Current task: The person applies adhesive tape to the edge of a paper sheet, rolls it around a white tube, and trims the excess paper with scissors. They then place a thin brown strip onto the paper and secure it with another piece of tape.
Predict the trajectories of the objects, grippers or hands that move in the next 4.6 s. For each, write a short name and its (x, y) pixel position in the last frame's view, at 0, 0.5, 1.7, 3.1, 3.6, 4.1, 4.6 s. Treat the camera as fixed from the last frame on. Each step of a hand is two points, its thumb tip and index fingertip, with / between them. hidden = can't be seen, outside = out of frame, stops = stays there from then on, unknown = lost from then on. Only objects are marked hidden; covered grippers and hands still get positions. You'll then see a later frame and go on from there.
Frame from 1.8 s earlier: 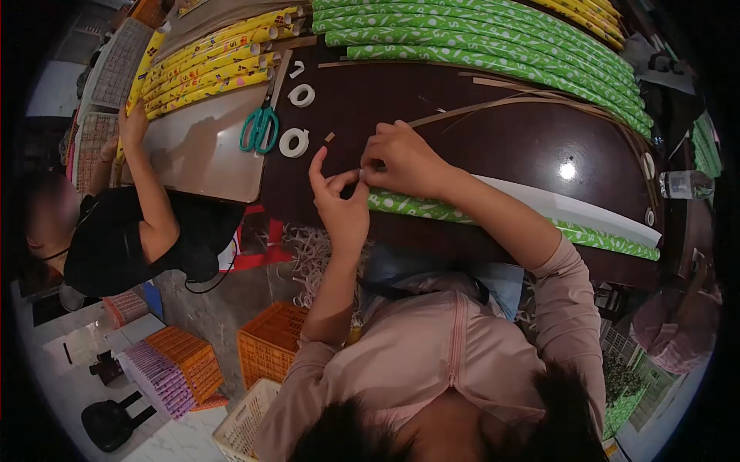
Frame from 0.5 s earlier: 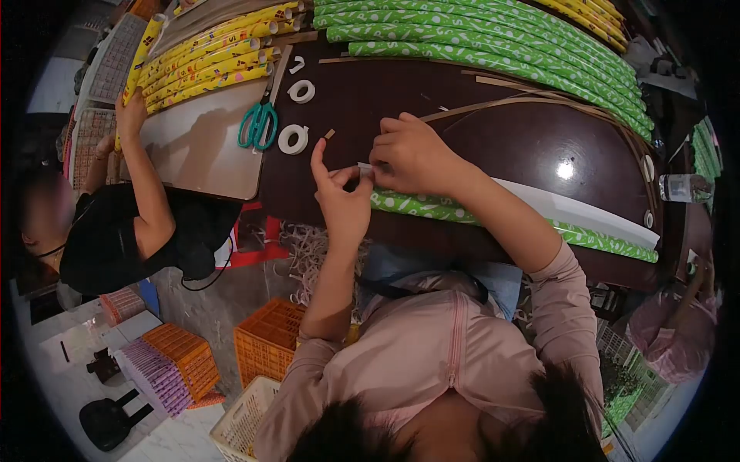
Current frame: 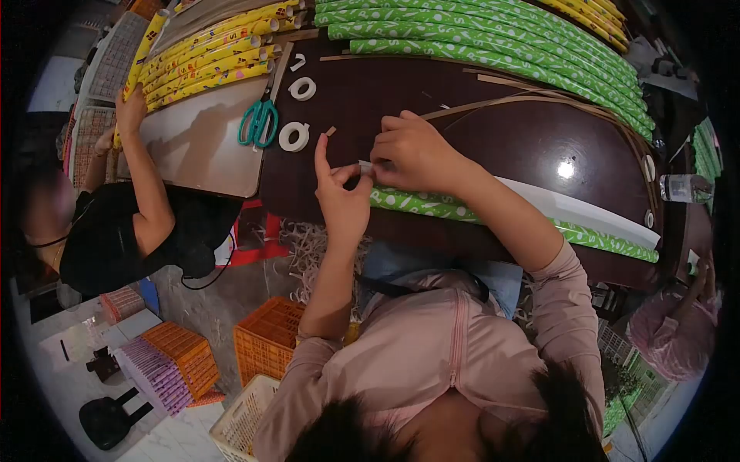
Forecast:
green patterned paper rolled on a tube: (497, 210) (497, 209) (496, 208) (487, 207) (485, 207) (482, 210) (478, 211)
right hand: (379, 172)/(386, 165) (378, 174)/(386, 166) (376, 166)/(378, 158) (372, 170)/(373, 163) (371, 174)/(376, 166) (371, 165)/(378, 157) (382, 147)/(392, 144)

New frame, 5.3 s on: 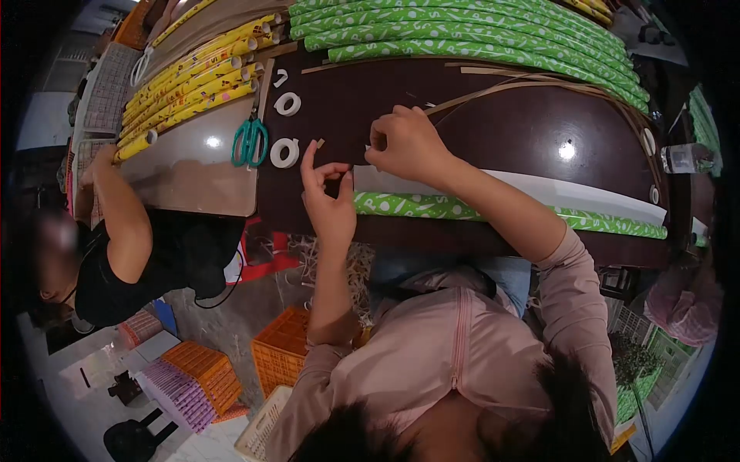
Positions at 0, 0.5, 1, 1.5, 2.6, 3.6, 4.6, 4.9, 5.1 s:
green patterned paper rolled on a tube: (474, 208) (473, 209) (474, 210) (512, 196) (474, 212) stops
left hand: (345, 173)/(311, 142) (351, 170)/(323, 137) (351, 172)/(322, 138) (363, 179)/(340, 146) (359, 173)/(357, 156) (356, 171)/(352, 159) (357, 163)/(354, 161) unknown
right hand: (373, 156)/(380, 150) (372, 156)/(381, 151) (386, 150)/(392, 144) (421, 129)/(422, 123) (378, 169)/(378, 157) (382, 161)/(373, 155) (384, 156)/(372, 151) (387, 160)/(375, 158) (387, 161)/(379, 159)

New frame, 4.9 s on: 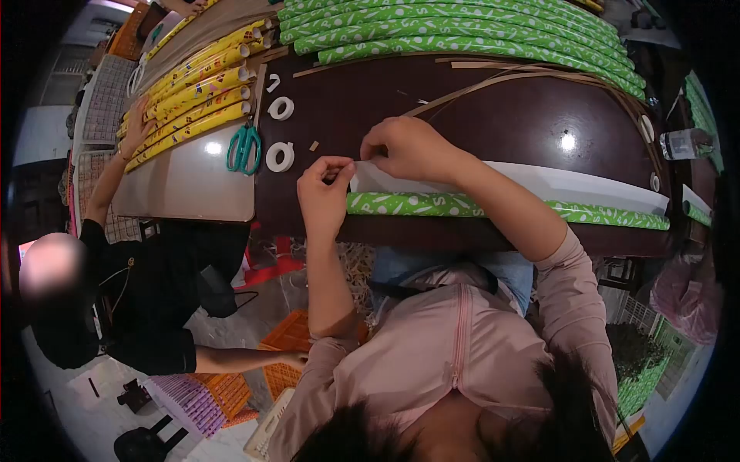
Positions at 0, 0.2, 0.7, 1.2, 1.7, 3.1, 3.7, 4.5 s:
green patterned paper rolled on a tube: (474, 207) (472, 208) (474, 207) (474, 207) (471, 208) (472, 209) (470, 208) (515, 202)
right hand: (380, 159)/(368, 158) (381, 160)/(372, 159) (383, 159)/(374, 157) (373, 159)/(362, 158) (372, 163)/(364, 157) (376, 162)/(358, 163) (368, 142)/(383, 135) (616, 128)/(620, 125)

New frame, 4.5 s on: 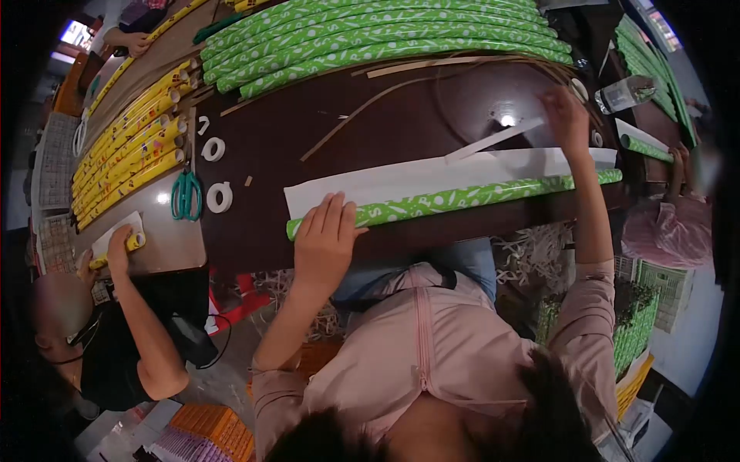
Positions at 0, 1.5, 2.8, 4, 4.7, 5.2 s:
green patterned paper rolled on a tube: (451, 193) (455, 200) (437, 203) (428, 204) (424, 206) (422, 207)
white tape backing strip: (495, 139) (504, 139) (494, 143) (484, 146) (478, 142) (476, 142)
left hand: (361, 228)/(348, 204) (342, 239)/(330, 214) stops
right hand: (543, 97)/(547, 93) (413, 160)/(400, 147) (401, 168)/(393, 161) (378, 173)/(376, 166) (367, 178)/(354, 167) (363, 181)/(351, 171)

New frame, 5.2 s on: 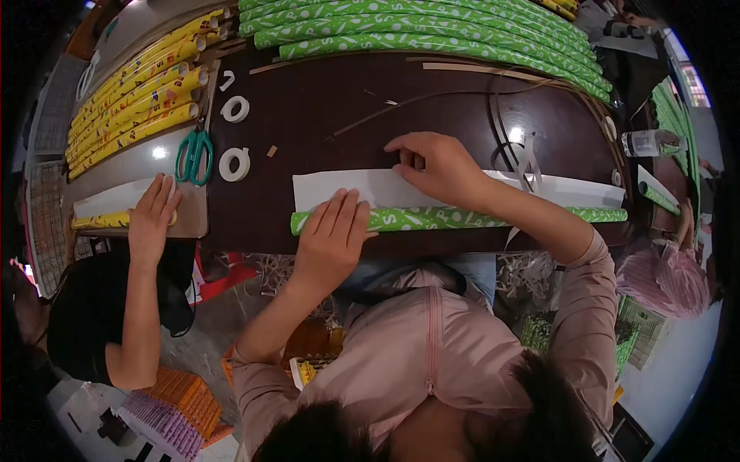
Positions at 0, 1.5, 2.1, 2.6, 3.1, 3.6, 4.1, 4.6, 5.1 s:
green patterned paper rolled on a tube: (460, 215) (459, 217) (465, 213) (466, 222) (461, 221) (466, 217) (481, 216) (473, 218) (479, 215)
white tape backing strip: (527, 164) (527, 166) (519, 160) (514, 148) (516, 153) (544, 158) (529, 184) (534, 161) (564, 169)
left hand: (370, 229)/(361, 205) (365, 231)/(357, 206) (395, 238)/(404, 205) (430, 233)/(434, 210) (430, 234)/(431, 211) (432, 234)/(432, 209) (421, 236)/(425, 211) stops
right hand: (406, 176)/(394, 162) (411, 174)/(401, 157) (468, 236)/(467, 213) (432, 181)/(423, 171) (433, 186)/(422, 173) (470, 198)/(461, 154) (522, 190)/(519, 177) (472, 184)/(463, 171) (540, 132)/(539, 112)

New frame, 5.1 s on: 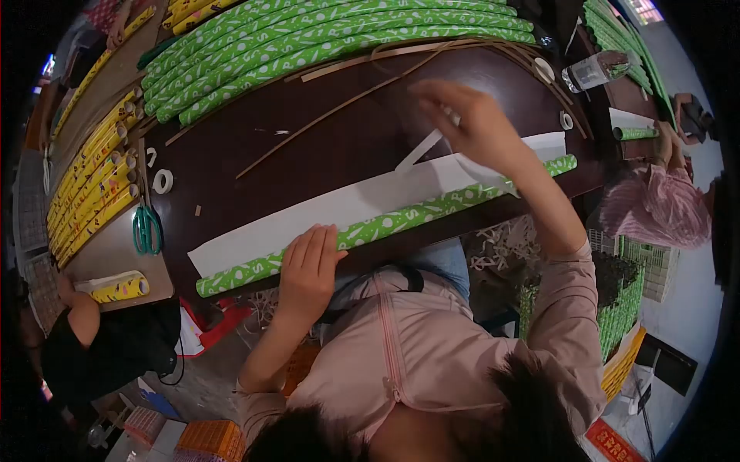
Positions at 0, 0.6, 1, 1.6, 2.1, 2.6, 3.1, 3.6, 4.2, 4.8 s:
green patterned paper rolled on a tube: (393, 214) (408, 210) (411, 210) (416, 206) (427, 198) (441, 189) (438, 192) (464, 189) (462, 190) (361, 209)
white tape backing strip: (425, 146) (455, 150) (455, 150) (493, 124) (597, 112) (707, 173) (564, 248) hidden hidden hidden
thin brown strip: (379, 58) (375, 60) (387, 63) (383, 74) stops
left hand: (340, 252)/(330, 228) (337, 250)/(331, 228) (340, 252)/(335, 229) (335, 252)/(331, 228) (329, 255)/(332, 228) (324, 255)/(330, 227) (313, 258)/(319, 231) (333, 252)/(337, 223) (417, 223)/(431, 196) (417, 227)/(421, 198)
right hand: (428, 106)/(417, 85) (406, 42)/(400, 31) (331, 104)/(324, 94) (482, 144)/(482, 139) (653, 92)/(654, 90) unknown

